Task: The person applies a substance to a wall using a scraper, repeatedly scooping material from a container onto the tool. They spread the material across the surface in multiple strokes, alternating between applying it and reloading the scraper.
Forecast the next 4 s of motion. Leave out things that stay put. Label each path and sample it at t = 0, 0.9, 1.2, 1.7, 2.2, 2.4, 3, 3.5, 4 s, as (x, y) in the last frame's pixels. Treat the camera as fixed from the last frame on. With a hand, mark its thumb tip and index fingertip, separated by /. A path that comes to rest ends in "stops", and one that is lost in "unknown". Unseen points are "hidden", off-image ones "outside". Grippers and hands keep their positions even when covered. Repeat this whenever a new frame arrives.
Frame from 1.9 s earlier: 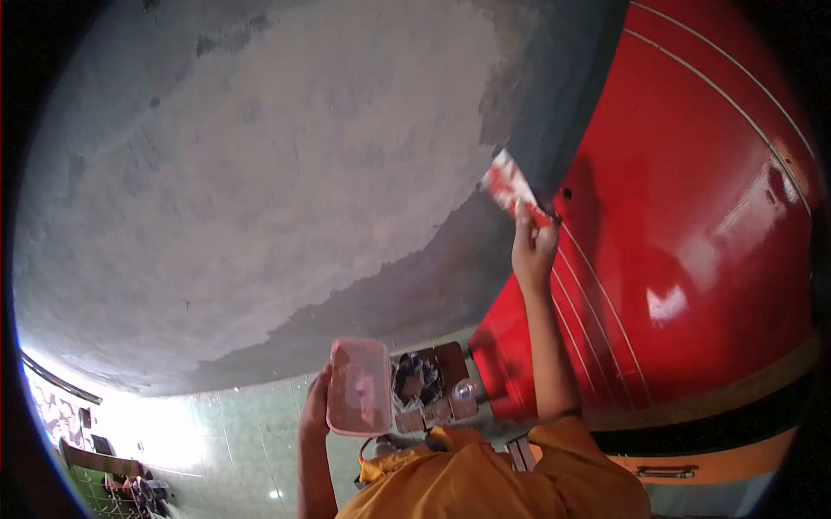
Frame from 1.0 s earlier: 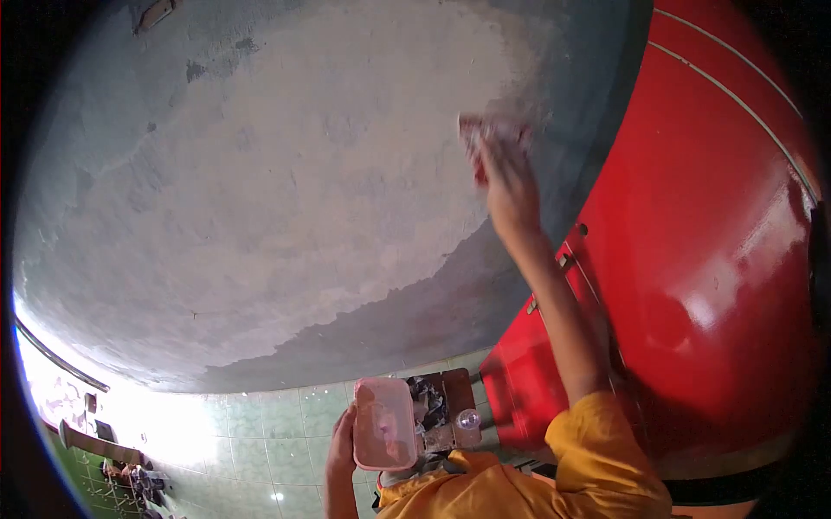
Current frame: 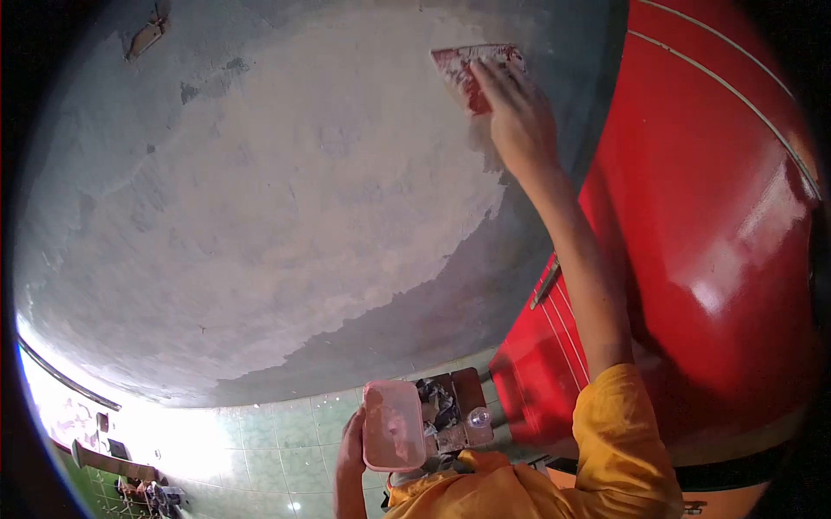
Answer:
red plastic scraper: (475, 74) (497, 129) (497, 181) (482, 145) (465, 154) (460, 223) (471, 153) (473, 231) (469, 252)
right hand: (499, 105)/(480, 68) (519, 153)/(505, 124) (510, 201)/(500, 176) (499, 166)/(484, 139) (481, 176)/(467, 146) (477, 239)/(466, 217) (492, 176)/(478, 147) (488, 249)/(476, 231) (481, 264)/(474, 244)

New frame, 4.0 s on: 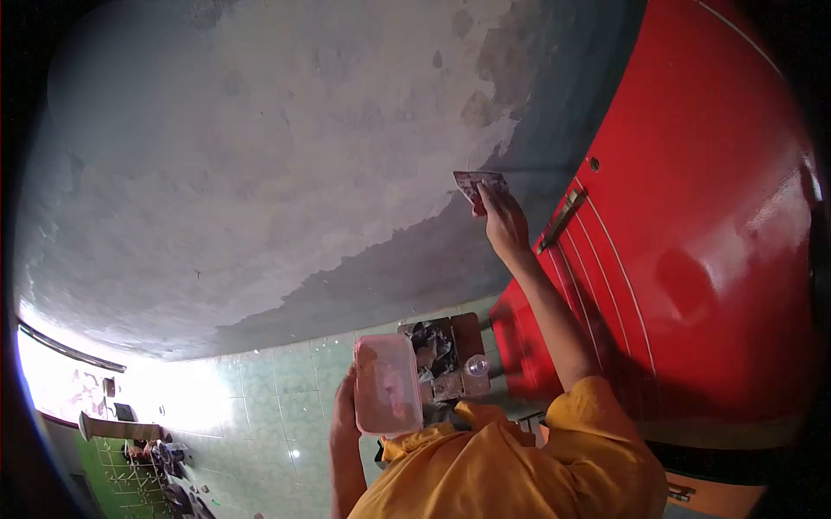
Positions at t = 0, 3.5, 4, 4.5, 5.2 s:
pink plastic container: hidden hidden hidden (349, 347) (320, 341)
red plastic scraper: (478, 188) (489, 175) (477, 203) (401, 320) (319, 341)
right hand: (490, 201)/(484, 180) (500, 190)/(493, 168) (484, 218)/(483, 199) (417, 310)/(415, 305) (317, 349)/(326, 324)

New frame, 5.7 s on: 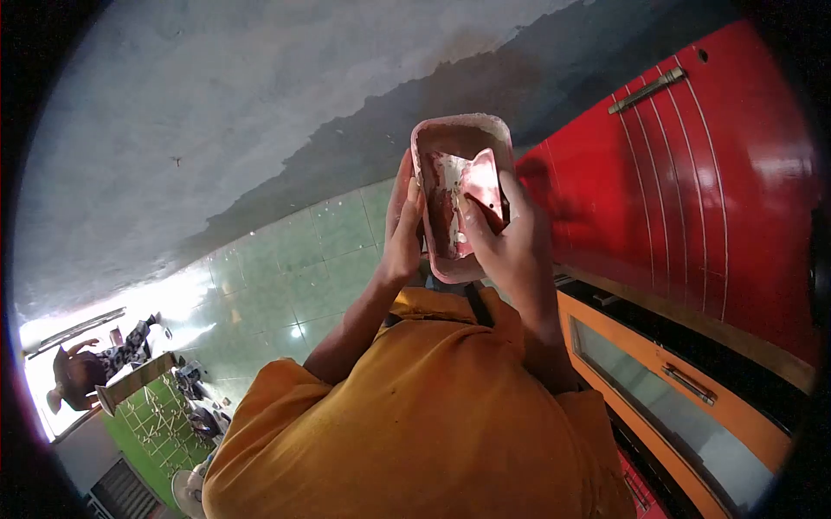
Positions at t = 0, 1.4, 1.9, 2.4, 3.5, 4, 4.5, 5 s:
pink plastic container: (460, 195) (449, 199) (445, 233) (458, 240) (444, 248) (448, 241) (444, 249) (437, 250)
red plastic scraper: (467, 197) (612, 12) outside outside outside outside (608, 8) (611, 7)
left hand: (411, 185)/(416, 150) (399, 190)/(416, 170) (395, 239)/(411, 212) (408, 254)/(420, 222) (397, 268)/(405, 235) (398, 258)/(410, 225) (396, 270)/(403, 235) (389, 274)/(398, 239)
right hand: (464, 199)/(478, 180) (613, 41)/(622, 17) (596, 24)/outside (622, 21)/outside (640, 23)/outside (660, 26)/outside (622, 34)/(621, 6) (626, 34)/(627, 8)

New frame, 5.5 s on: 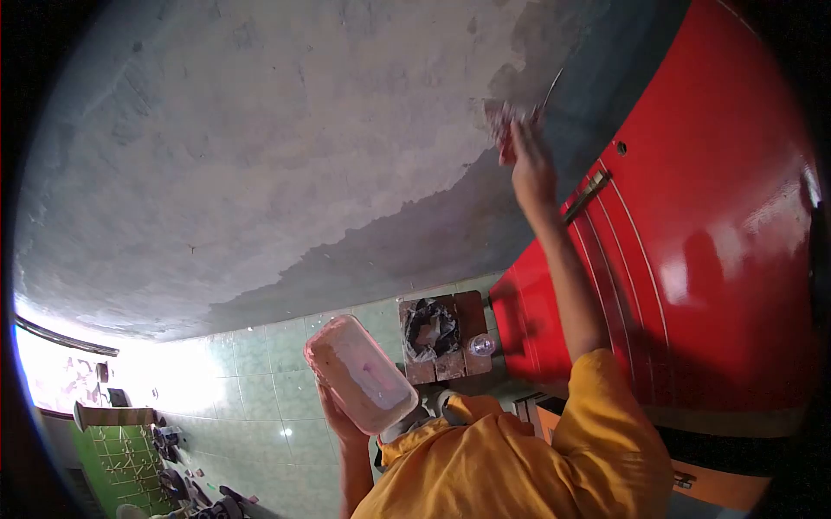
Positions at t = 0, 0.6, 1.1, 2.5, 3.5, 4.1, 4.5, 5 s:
pink plastic container: (361, 374) (359, 373) (361, 375) (361, 379) (341, 360) (301, 365) (278, 376) (282, 377)
red plastic scraper: (509, 127) (545, 81) (508, 133) (474, 190) (398, 321) (368, 306) (339, 329) (317, 360)
left hand: (316, 388)/(328, 362) (317, 389)/(328, 364) (315, 388)/(329, 363) (319, 391)/(330, 364) (290, 358)/(307, 333) (253, 359)/(264, 332) (235, 363)/(246, 332) (233, 363)/(259, 336)
right hand: (524, 149)/(517, 122) (562, 111)/(556, 80) (518, 160)/(517, 131) (487, 209)/(485, 187) (404, 312)/(396, 322) (373, 305)/(374, 289) (342, 332)/(355, 309) (333, 380)/(323, 361)

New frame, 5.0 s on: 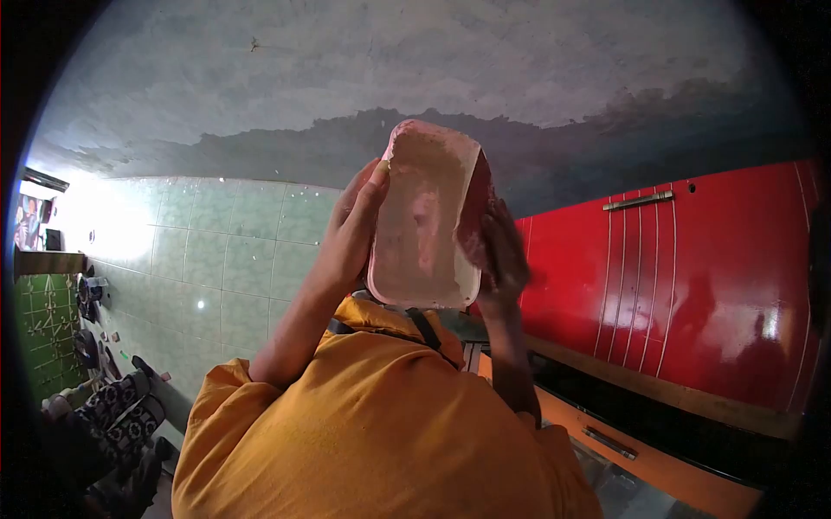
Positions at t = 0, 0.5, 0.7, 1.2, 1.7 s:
pink plastic container: (427, 217) (422, 230) (415, 228) (414, 225) (403, 220)
red plastic scraper: (476, 214) (549, 198) (534, 211) (502, 242) (423, 286)
left hand: (380, 173)/(392, 161) (399, 181)/(392, 158) (426, 183)/(402, 142) (466, 185)/(441, 149) (427, 179)/(424, 183)
right hand: (485, 241)/(487, 217) (558, 207)/(571, 200) (546, 204)/(561, 181) (509, 228)/(518, 203) (432, 274)/(426, 260)

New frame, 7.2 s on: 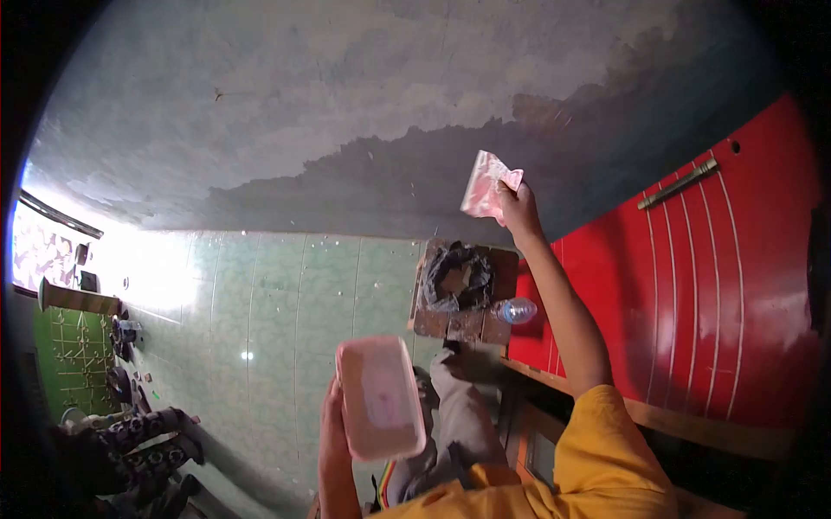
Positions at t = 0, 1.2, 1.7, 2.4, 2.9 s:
pink plastic container: hidden (453, 280) (296, 230) (270, 217) (301, 246)
red plastic scraper: (491, 186) hidden (440, 165) (315, 309) (522, 164)
right hand: (501, 183)/(502, 180) (506, 268)/(509, 241) (447, 138)/(470, 116) (322, 280)/(326, 269) (543, 184)/(543, 171)

